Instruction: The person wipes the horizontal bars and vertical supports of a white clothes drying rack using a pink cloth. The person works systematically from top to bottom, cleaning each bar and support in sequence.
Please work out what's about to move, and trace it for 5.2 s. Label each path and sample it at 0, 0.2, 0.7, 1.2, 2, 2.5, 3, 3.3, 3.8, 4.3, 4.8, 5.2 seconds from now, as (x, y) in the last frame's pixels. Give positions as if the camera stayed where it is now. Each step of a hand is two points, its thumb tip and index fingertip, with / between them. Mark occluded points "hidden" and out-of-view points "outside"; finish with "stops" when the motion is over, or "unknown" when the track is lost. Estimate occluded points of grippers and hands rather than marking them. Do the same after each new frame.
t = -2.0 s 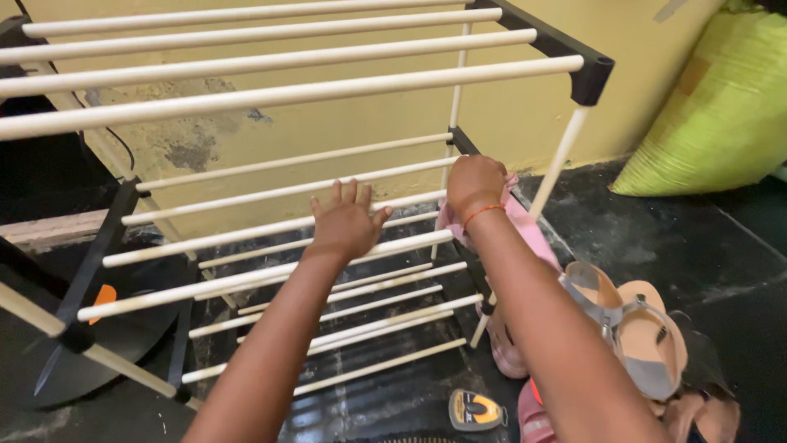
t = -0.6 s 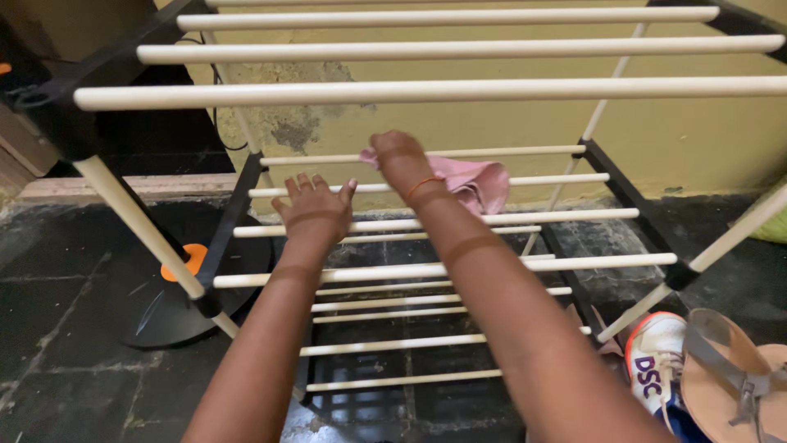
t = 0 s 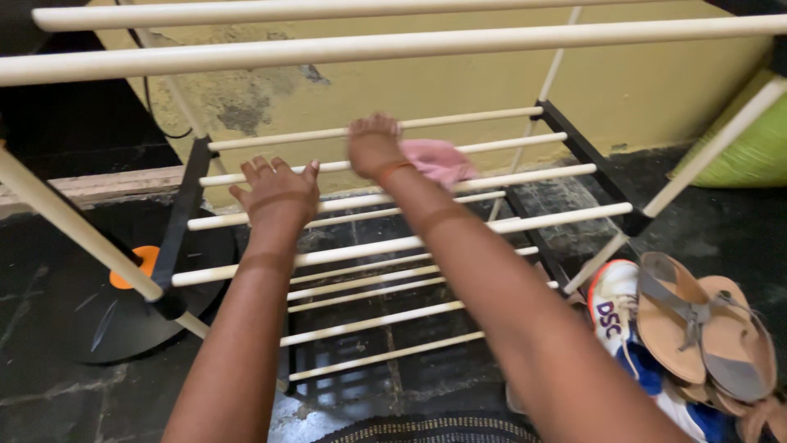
pink cloth: (435, 164) (411, 160) (397, 165) (366, 165) (367, 171) (269, 209) (228, 233) (231, 229) (212, 273) (276, 249) (425, 215) (395, 223)
left hand: (312, 163)/(272, 158) (311, 163)/(271, 157) (315, 171)/(284, 162) (253, 162)/(203, 141) (225, 144)/(194, 124) (139, 295)/(79, 286) (150, 283)/(141, 264) (153, 283)/(136, 262) (144, 283)/(106, 259) (155, 280)/(135, 257) (167, 289)/(90, 277) (323, 213)/(303, 191)
right hand: (360, 147)/(358, 132) (340, 155)/(326, 146) (315, 143)/(315, 141) (255, 154)/(248, 144) (344, 129)/(348, 125) (198, 160)/(182, 158) (185, 179)/(185, 195) (163, 159)/(170, 162) (201, 209)/(176, 211) (206, 221)/(201, 210) (417, 194)/(403, 178) (355, 204)/(346, 193)

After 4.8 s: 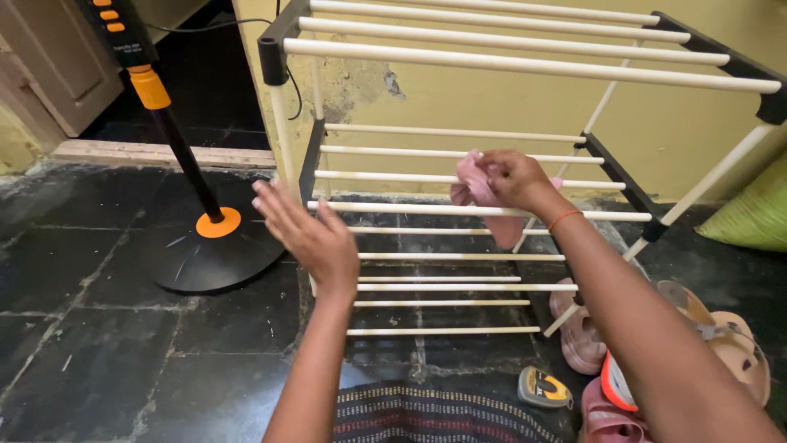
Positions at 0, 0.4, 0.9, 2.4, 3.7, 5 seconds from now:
pink cloth: (487, 197) (461, 201) (602, 168) (371, 180) (467, 174) (563, 194)
left hand: (325, 201)/(285, 182) (417, 179)/(402, 163) (411, 184)/(397, 174) (352, 160)/(315, 146) (391, 166)/(381, 145) (380, 167)/(364, 145)
right hand: (483, 180)/(473, 166) (433, 181)/(427, 173) (627, 133)/(635, 142) (340, 153)/(342, 149) (426, 136)/(421, 134) (570, 142)/(566, 137)

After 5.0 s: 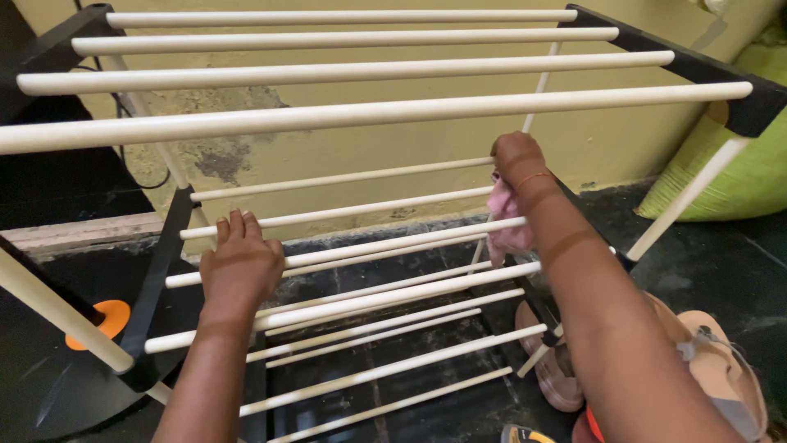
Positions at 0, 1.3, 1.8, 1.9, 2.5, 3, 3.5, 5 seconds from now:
pink cloth: (503, 218) (480, 220) (504, 229) (499, 234) (616, 248) (593, 279) (627, 218) (520, 312)
left hand: (269, 239)/(245, 211) (276, 240)/(249, 211) (266, 240)/(242, 211) (259, 236)/(237, 208) (406, 249)/(382, 212) (526, 285)/(496, 238) (527, 287)/(497, 238) (492, 364)/(465, 311)
right hand: (499, 159)/(494, 154) (492, 160)/(491, 157) (529, 163)/(533, 163) (532, 175)/(542, 178) (739, 160)/(771, 138) (649, 224)/(657, 214) (716, 89)/(727, 94) (520, 271)/(525, 245)

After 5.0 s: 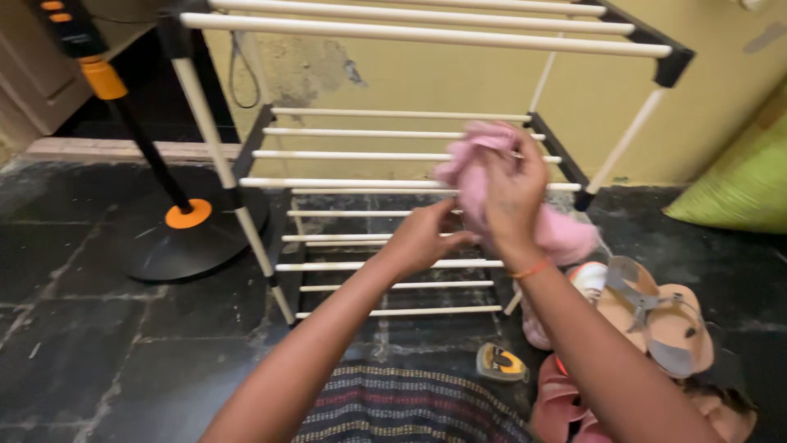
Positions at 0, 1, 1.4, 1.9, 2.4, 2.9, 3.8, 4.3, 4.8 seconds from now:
pink cloth: (486, 182) (252, 230) (257, 210) (271, 261) (342, 278) (316, 290) (500, 286) (530, 253) (516, 271)
left hand: (467, 229)/(457, 200) (225, 205)/(224, 196) (247, 208)/(244, 190) (269, 266)/(266, 259) (327, 286)/(321, 285) (307, 270)/(305, 267) (486, 267)/(486, 262) (494, 246)/(490, 230) (493, 261)/(485, 237)
right hand: (489, 152)/(495, 135) (279, 207)/(285, 200) (262, 203)/(265, 192) (288, 261)/(287, 257) (345, 255)/(343, 243) (313, 268)/(310, 256) (510, 265)/(509, 256) (529, 225)/(538, 206) (515, 228)/(516, 226)

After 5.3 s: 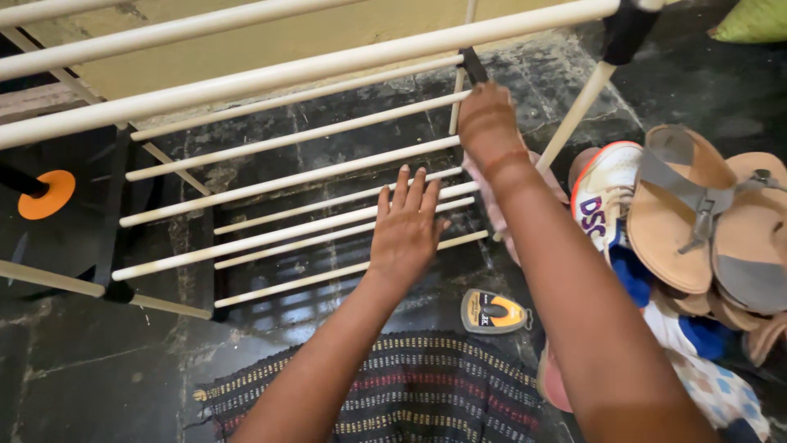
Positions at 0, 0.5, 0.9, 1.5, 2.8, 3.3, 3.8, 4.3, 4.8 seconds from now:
pink cloth: (494, 194) (491, 189) (474, 198) (367, 231) (279, 241) (349, 225) (355, 222) (280, 234) (267, 235)
left hand: (448, 221)/(435, 180) (429, 224)/(417, 177) (302, 247)/(259, 201) (261, 236)/(211, 200) (211, 254)/(167, 220) (211, 251)/(180, 221) (210, 253)/(174, 220) (199, 258)/(124, 229) (194, 259)/(127, 224)
right hand: (475, 107)/(475, 104) (487, 111)/(491, 85) (443, 149)/(447, 145) (319, 182)/(322, 177) (178, 226)/(182, 225) (282, 215)/(277, 176) (286, 214)/(274, 198) (181, 221)/(194, 222) (169, 224)/(180, 221)

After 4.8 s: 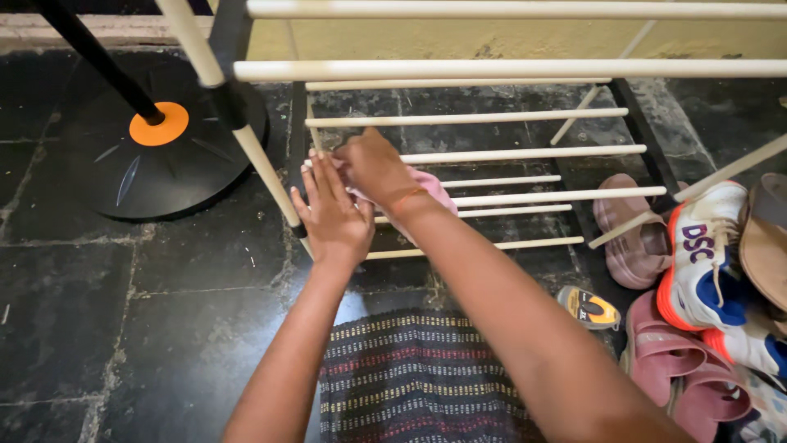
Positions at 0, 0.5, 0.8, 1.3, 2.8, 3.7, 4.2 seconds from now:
pink cloth: (421, 191) (610, 200) (619, 200) (603, 205) (576, 137) (429, 157) (354, 158)
left hand: (361, 198)/(320, 154) (358, 195)/(331, 153) (400, 189)/(373, 151) (560, 195)/(538, 152) (567, 170)/(538, 131) (333, 147)/(293, 129) (324, 147)/(293, 130)
right hand: (338, 163)/(341, 164) (583, 156)/(580, 158) (626, 148)/(620, 136) (632, 163)/(633, 163) (590, 89)/(594, 76) (405, 107)/(400, 113) (320, 120)/(315, 118)

